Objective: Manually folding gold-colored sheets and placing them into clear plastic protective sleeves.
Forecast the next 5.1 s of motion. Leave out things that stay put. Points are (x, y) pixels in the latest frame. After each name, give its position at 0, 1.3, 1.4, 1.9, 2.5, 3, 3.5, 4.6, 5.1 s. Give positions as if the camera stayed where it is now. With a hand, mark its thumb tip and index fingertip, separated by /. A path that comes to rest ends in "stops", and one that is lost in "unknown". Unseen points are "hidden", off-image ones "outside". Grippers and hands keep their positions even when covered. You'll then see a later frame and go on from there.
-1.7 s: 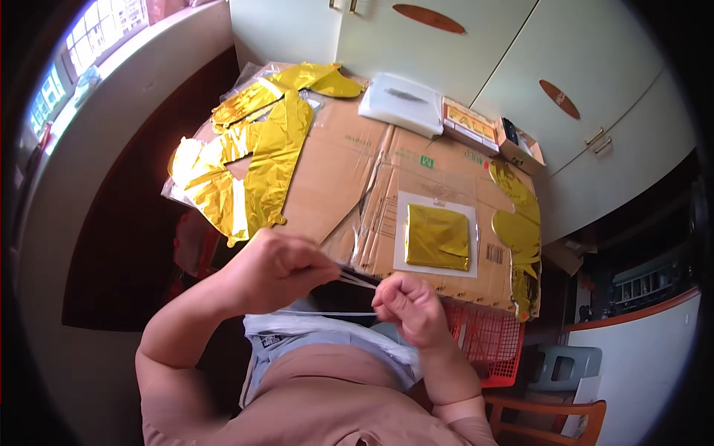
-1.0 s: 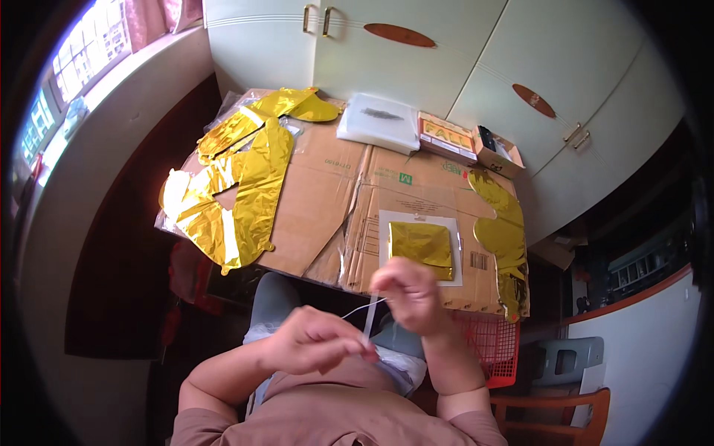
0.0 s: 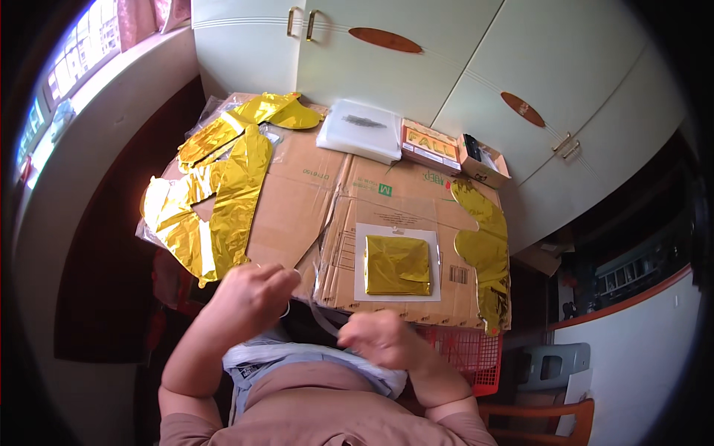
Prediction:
thin white ribbon: (316, 314) (302, 284) (317, 296) (306, 294) (295, 261) (310, 269) (333, 298) (326, 290) (329, 310)
left hand: (290, 288)/(292, 283) (297, 288)/(311, 285) (314, 299)/(322, 294) (298, 300)/(316, 304) (291, 267)/(303, 262) (309, 278)/(326, 280) (326, 303)/(339, 300) (319, 296)/(332, 292) (318, 309)/(325, 312)
right hand: (347, 336)/(349, 339) (325, 322)/(328, 324) (327, 340)/(331, 340) (323, 322)/(326, 322) (317, 339)/(321, 339) (323, 313)/(334, 315) (334, 280)/(339, 282) (338, 313)/(336, 299) (333, 321)/(338, 312)

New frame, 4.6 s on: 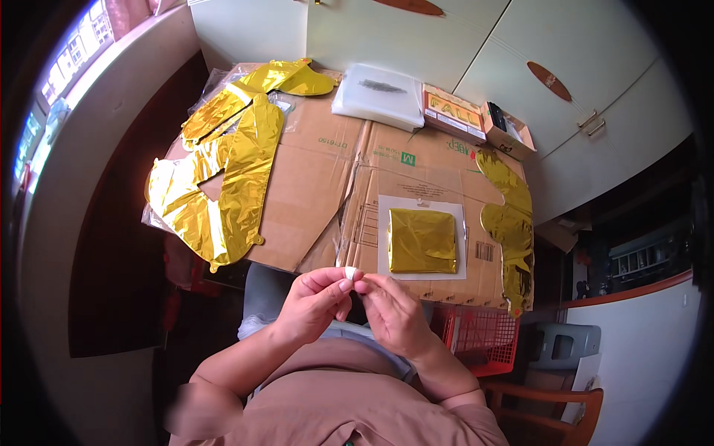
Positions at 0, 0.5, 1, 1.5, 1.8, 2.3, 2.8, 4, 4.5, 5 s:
thin white ribbon: (350, 273) (354, 295) (356, 316) (364, 321) (367, 323) (363, 319) (449, 273) hidden hidden hidden
left hand: (343, 280)/(357, 275) (342, 294)/(350, 298) (348, 310)/(352, 310) (356, 308)/(359, 312) (357, 304)/(360, 312) (363, 301)/(364, 311) (392, 290)/(394, 281) (429, 264)/(429, 259) (430, 267)/(432, 261) (431, 270)/(434, 264)
right hand: (363, 297)/(361, 282) (358, 307)/(364, 297) (365, 319)/(369, 315) (371, 323)/(376, 319) (372, 321)/(378, 318) (366, 323)/(377, 316) (460, 272)/(459, 265) (463, 255)/(455, 251) (462, 242)/(451, 241) (455, 249)/(450, 254)

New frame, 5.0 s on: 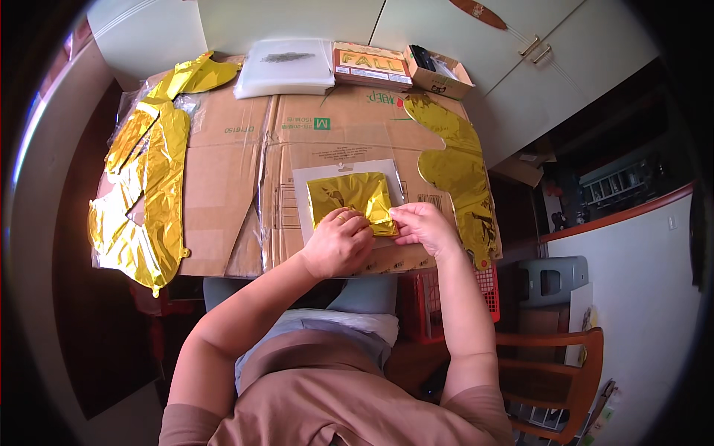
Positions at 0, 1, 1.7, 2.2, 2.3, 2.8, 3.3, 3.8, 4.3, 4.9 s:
folded gold foil balloon on white backing card: (350, 202) (350, 202) (350, 202) (350, 202) (350, 202) (350, 202) (350, 202) (351, 214) (351, 241) (349, 252)
clear plastic sleeve with warning text: (340, 156) (340, 156) (340, 156) (340, 156) (340, 156) (340, 156) (340, 156) (344, 169) (346, 198) (340, 218)
small translucent straw: hidden hidden hidden (450, 157) (432, 200) (400, 187) (400, 198) (397, 196) (399, 221) (395, 245)
left hand: (368, 240)/(370, 233) (368, 233)/(372, 201) (363, 237)/(364, 201) (369, 243)/(371, 208) (370, 242)/(369, 207) (369, 235)/(366, 206) (322, 252)/(312, 182) (319, 266)/(309, 197) (299, 301)/(292, 285) (344, 271)/(349, 261)
right hand: (393, 210)/(390, 217) (420, 154)/(421, 152) (444, 74)/(443, 75) (471, 175)/(470, 172) (451, 217)/(451, 213) (399, 200)/(408, 205) (400, 250)/(409, 186) (388, 277)/(402, 220) (371, 279)/(364, 263) (382, 288)/(374, 272)

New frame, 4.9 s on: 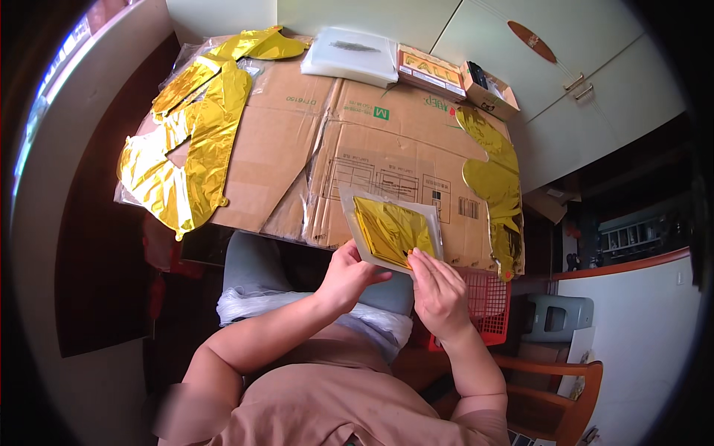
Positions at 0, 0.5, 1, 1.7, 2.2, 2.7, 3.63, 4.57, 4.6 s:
folded gold foil balloon on white backing card: (393, 232) (384, 233) (383, 231) (374, 223) (366, 218) (361, 208) (345, 199) (341, 203) (341, 203)
clear plastic sleeve with warning text: (387, 201) (383, 208) (384, 211) (374, 223) (366, 223) (362, 218) (346, 207) stops
small translucent straw: (435, 235) (430, 235) (428, 234) (421, 217) (413, 212) (409, 201) (391, 185) (388, 191) (388, 191)
left hand: (384, 250)/(389, 243) (330, 224)/(349, 221) (375, 244)/(379, 231) (371, 264)/(381, 259) (356, 265)/(368, 263) (358, 264)/(367, 268) (331, 256)/(339, 260) (310, 252)/(313, 252) (310, 252)/(313, 252)
right hand: (418, 272)/(416, 253) (407, 272)/(401, 257) (404, 271)/(398, 257) (393, 267)/(391, 242) (386, 265)/(380, 247) (381, 256)/(380, 241) (392, 244)/(404, 220) (387, 242)/(381, 225) (387, 242)/(381, 225)

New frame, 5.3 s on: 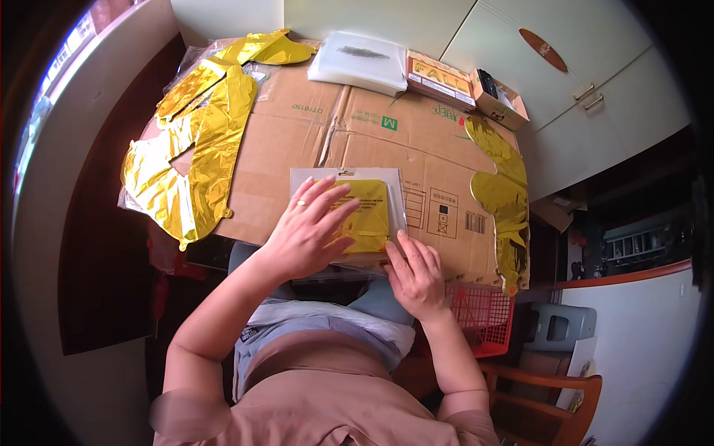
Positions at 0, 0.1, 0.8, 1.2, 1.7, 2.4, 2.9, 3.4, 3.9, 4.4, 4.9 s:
thin peel-off adhesive liner strip: hidden hidden hidden hidden hidden hidden (360, 277) (387, 366) hidden hidden hidden
left hand: (348, 237)/(353, 202) (358, 241)/(370, 195) (361, 258)/(372, 207) (359, 265)/(385, 251) stops
right hand: (392, 267)/(393, 243) (390, 268)/(388, 245) (401, 282)/(406, 266) (408, 280)/(414, 273) (411, 277)/(415, 275) (413, 290)/(420, 286) (410, 279)/(413, 278) (426, 344)/(430, 348) (374, 252)/(378, 242) (366, 285)/(369, 279) (399, 281)/(399, 254)

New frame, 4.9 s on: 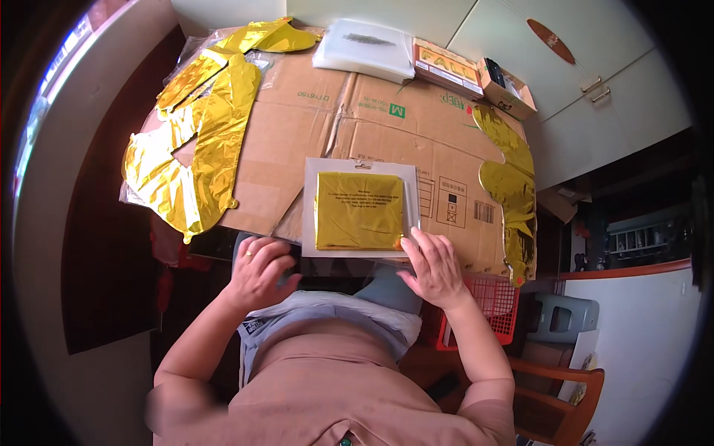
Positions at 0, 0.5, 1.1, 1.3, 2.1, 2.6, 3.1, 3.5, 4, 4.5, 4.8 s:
folded gold foil balloon on white backing card: (359, 211) (360, 211) (359, 212) (364, 208) (362, 231) (382, 310) (547, 319) (453, 311) (452, 302) hidden hidden
clear plastic sleeve with warning text: (359, 214) (360, 211) (359, 212) (364, 208) (362, 231) (382, 310) (547, 319) (453, 311) (452, 302) hidden hidden
small translucent straw: (409, 205) (410, 204) (410, 206) (415, 205) (410, 239) hidden hidden hidden hidden hidden hidden
left hand: (292, 274)/(294, 259) (316, 253)/(311, 249) (339, 260)/(360, 226) (372, 267)/(391, 234) (307, 258)/(322, 243) (333, 322)/(348, 320) (304, 290)/(320, 283) (307, 290)/(319, 283) (307, 292)/(315, 281) (271, 293)/(273, 287) (296, 289)/(297, 283)
right hand: (407, 271)/(408, 244) (409, 249)/(413, 247) (408, 251)/(431, 245) (411, 251)/(433, 246) (424, 239)/(438, 235) (419, 284)/(425, 255) (550, 335)/(552, 325) (457, 316)/(457, 317) (454, 305)/(454, 308) (372, 298)/(373, 294) (340, 292)/(342, 291)

